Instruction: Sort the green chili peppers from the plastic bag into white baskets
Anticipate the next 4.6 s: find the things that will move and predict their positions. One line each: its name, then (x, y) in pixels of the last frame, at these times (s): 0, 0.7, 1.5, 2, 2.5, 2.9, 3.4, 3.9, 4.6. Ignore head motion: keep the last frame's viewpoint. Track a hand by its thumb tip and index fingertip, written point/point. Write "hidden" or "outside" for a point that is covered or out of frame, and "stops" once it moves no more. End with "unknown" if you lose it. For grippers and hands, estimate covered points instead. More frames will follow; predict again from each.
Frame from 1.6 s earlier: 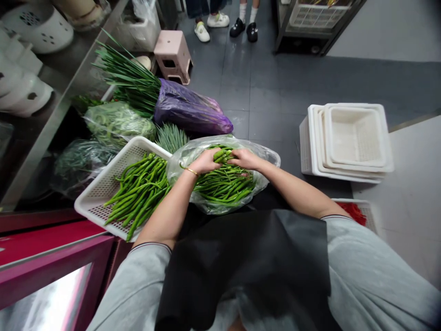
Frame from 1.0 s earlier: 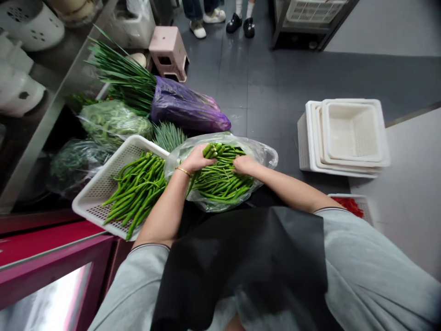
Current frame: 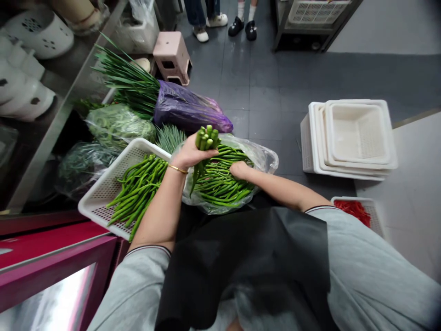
bunch of green chili peppers: (205, 147) (220, 157) (166, 139) (103, 189) (116, 195) (132, 186) stops
left hand: (218, 153)/(214, 142) (224, 167)/(225, 160) (155, 126)/(165, 116) (82, 176)/(93, 182) (100, 190)/(104, 190) (133, 181)/(119, 178) (183, 172)/(186, 165) (215, 156)/(211, 152) (219, 175)/(221, 174)
right hand: (233, 175)/(233, 174) (233, 159)/(243, 163) (219, 168)/(218, 167) (196, 183)/(189, 183) (205, 193)/(202, 193) (228, 181)/(228, 181) unknown

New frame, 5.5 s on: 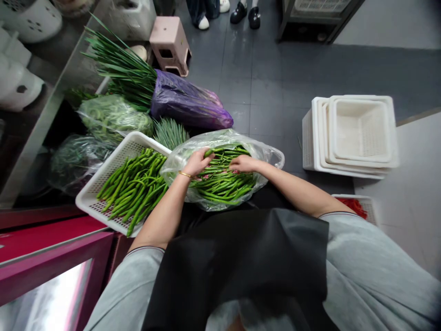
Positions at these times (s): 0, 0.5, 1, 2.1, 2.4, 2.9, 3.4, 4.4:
bunch of green chili peppers: (207, 154) (206, 155) (210, 153) (217, 156) (219, 157) (199, 146) (211, 153) (207, 149)
right hand: (226, 168)/(230, 169) (232, 171)/(233, 169) (227, 172)/(228, 169) (235, 170)/(237, 172) (232, 154)/(232, 153) (225, 169)/(227, 170) (231, 156)/(234, 161) (238, 177)/(241, 176)

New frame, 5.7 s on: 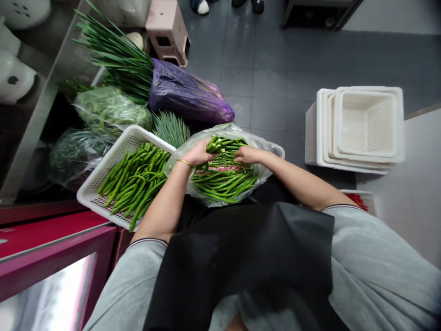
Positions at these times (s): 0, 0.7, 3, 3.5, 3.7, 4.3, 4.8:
clear plastic bag of green chilies: (223, 166) (223, 166) (223, 166) (223, 166) (223, 166) (223, 166) (212, 150)
bunch of green chili peppers: (212, 148) (218, 149) (121, 206) (130, 191) (130, 191) (130, 191) hidden
left hand: (217, 157)/(219, 148) (218, 156)/(221, 148) (113, 196)/(122, 196) (147, 200)/(132, 186) (149, 191)/(134, 180) (185, 168)/(168, 143) (166, 58)/(166, 68)
right hand: (232, 163)/(232, 164) (227, 152)/(227, 152) (214, 174)/(216, 174) (217, 177)/(220, 176) (227, 171)/(229, 171) (218, 144)/(221, 133) (231, 165)/(225, 147)

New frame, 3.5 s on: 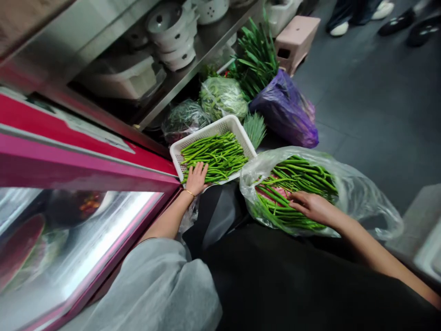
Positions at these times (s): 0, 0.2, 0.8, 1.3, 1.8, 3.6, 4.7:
clear plastic bag of green chilies: (307, 191) (307, 191) (307, 191) (310, 177) (325, 181) (310, 177) (314, 216)
left hand: (209, 180)/(205, 163) (212, 173)/(207, 159) (275, 178)/(274, 149) (335, 79)/(326, 88) (341, 119)/(323, 135) (323, 222)/(336, 213) (358, 206)/(347, 209)
right hand: (288, 201)/(286, 200) (302, 202)/(299, 201) (297, 168)/(305, 159) (305, 197)/(307, 176) (305, 226)/(304, 223) (327, 218)/(322, 220) (332, 197)/(326, 205)

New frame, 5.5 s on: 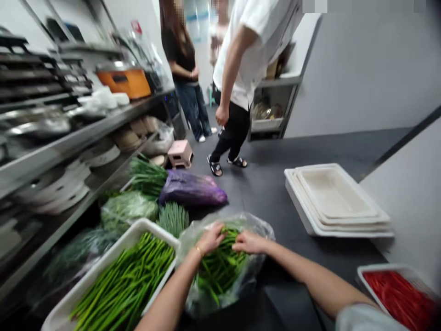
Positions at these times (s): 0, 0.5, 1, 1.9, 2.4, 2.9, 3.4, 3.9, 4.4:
bunch of green chili peppers: (220, 235) (191, 232) (182, 307) (201, 227) (203, 245) outside (204, 285) (204, 267) (178, 277)
left hand: (228, 229)/(228, 233) (202, 232)/(203, 236) (195, 297)/(198, 290) (207, 226)/(207, 221) (210, 242)/(213, 234) outside (219, 260)/(215, 263) (215, 258)/(214, 245) (194, 272)/(197, 265)

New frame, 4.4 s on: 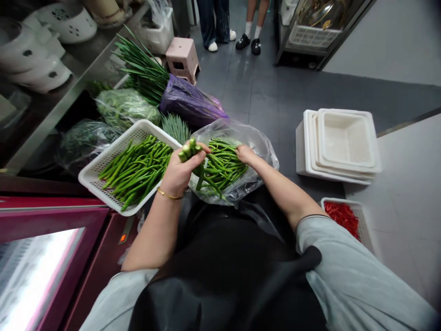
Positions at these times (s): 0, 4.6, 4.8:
clear plastic bag of green chilies: (231, 163) (218, 152) (223, 150)
bunch of green chili peppers: (194, 156) (135, 161) (135, 161)
left hand: (210, 154)/(210, 154) (188, 150)/(184, 144) (213, 147)/(212, 134)
right hand: (234, 152)/(236, 155) (248, 131)/(254, 133) (244, 138)/(247, 140)

